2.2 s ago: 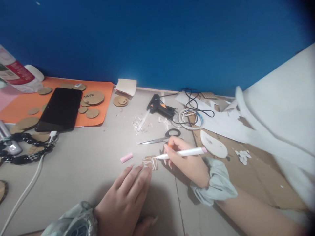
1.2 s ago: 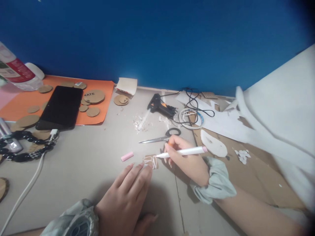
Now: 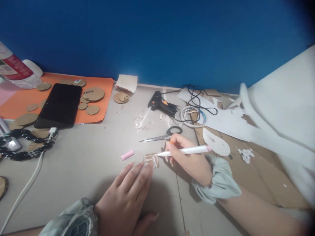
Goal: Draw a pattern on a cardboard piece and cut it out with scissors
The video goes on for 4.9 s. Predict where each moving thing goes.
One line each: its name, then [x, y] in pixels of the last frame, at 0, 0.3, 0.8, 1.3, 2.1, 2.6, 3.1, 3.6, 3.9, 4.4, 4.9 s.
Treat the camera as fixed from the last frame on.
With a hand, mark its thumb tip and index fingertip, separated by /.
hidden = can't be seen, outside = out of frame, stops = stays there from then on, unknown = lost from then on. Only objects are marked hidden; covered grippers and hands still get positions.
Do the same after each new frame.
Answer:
right hand: [167, 144]/[174, 152] [167, 144]/[175, 152] [167, 148]/[175, 155] [167, 151]/[175, 158] [166, 145]/[175, 153] [164, 144]/[172, 152] [164, 146]/[171, 153] [167, 145]/[174, 153] [167, 146]/[174, 153] [167, 146]/[175, 154] [166, 148]/[174, 156]

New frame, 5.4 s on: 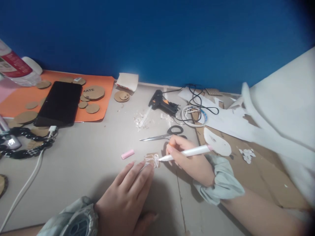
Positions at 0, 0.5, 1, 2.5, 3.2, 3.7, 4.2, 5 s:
white marker with pink end: [186, 153] [186, 156] [189, 145] [178, 156] [175, 162] [185, 162] [186, 157] [179, 157]
small patterned cardboard piece: [153, 160] [153, 160] [153, 160] [154, 165] [157, 169] [157, 169] [157, 156] [155, 158]
left hand: [155, 203]/[156, 169] [155, 205]/[155, 169] [160, 210]/[163, 194] [157, 196]/[156, 196] [155, 197]/[152, 195] [153, 194]/[159, 188] [159, 213]/[156, 180] [158, 212]/[158, 180]
right hand: [168, 147]/[175, 155] [167, 150]/[175, 157] [181, 131]/[176, 143] [164, 146]/[157, 146] [160, 154]/[152, 154] [166, 153]/[157, 149] [169, 148]/[160, 142] [158, 153]/[163, 157]

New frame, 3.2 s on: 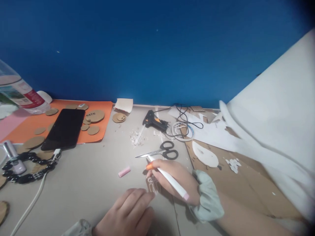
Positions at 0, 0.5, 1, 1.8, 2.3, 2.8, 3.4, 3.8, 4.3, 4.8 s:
white marker with pink end: [168, 178] [175, 176] [175, 172] [171, 172] [174, 171] [173, 172] [173, 174] [172, 173] [176, 168] [177, 170]
small patterned cardboard piece: [152, 186] [151, 185] [151, 173] [149, 174] [149, 174] [149, 174] [149, 174] [149, 174] [149, 174] [153, 179]
left hand: [151, 215]/[149, 215] [149, 213]/[156, 206] [156, 234]/[153, 198] [156, 233]/[154, 198] [155, 232]/[154, 197] [156, 230]/[155, 196] [156, 234]/[156, 197] [154, 232]/[155, 196] [155, 230]/[154, 197] [152, 219]/[153, 194]
right hand: [155, 170]/[147, 171] [158, 169]/[151, 165] [161, 164]/[153, 158] [153, 170]/[158, 173] [155, 167]/[161, 173] [156, 169]/[162, 175] [154, 170]/[160, 176] [154, 172]/[159, 178] [157, 163]/[164, 171] [158, 162]/[161, 172]

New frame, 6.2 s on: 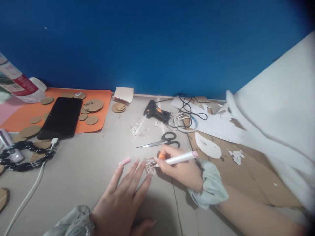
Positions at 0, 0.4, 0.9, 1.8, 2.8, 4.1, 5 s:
white marker with pink end: [176, 159] [176, 161] [178, 160] [176, 161] [177, 157] [178, 158] [185, 154]
right hand: [157, 159]/[164, 163] [154, 163]/[162, 166] [158, 159]/[165, 164] [157, 159]/[165, 165] [160, 156]/[168, 161] [160, 157]/[168, 163] [164, 145]/[164, 148]

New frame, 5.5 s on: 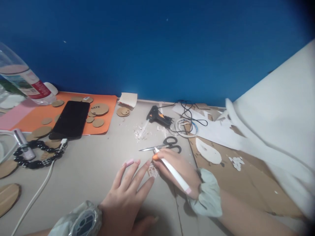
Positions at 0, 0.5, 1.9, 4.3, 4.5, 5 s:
white marker with pink end: [173, 172] [182, 175] [176, 172] [159, 171] [161, 169] [155, 208]
pink marker cap: [129, 163] hidden hidden [131, 173] [134, 171] [121, 202]
small patterned cardboard piece: [153, 171] [152, 179] [153, 180] [145, 177] stops
left hand: [155, 211]/[153, 178] [145, 186]/[144, 181] [145, 181]/[146, 185] [115, 173]/[130, 153] [105, 169]/[129, 154] [101, 166]/[133, 160]
right hand: [156, 160]/[153, 162] [158, 167]/[157, 166] [160, 164]/[162, 171] [157, 174]/[150, 173] [160, 168]/[154, 170] [164, 229]/[156, 229]

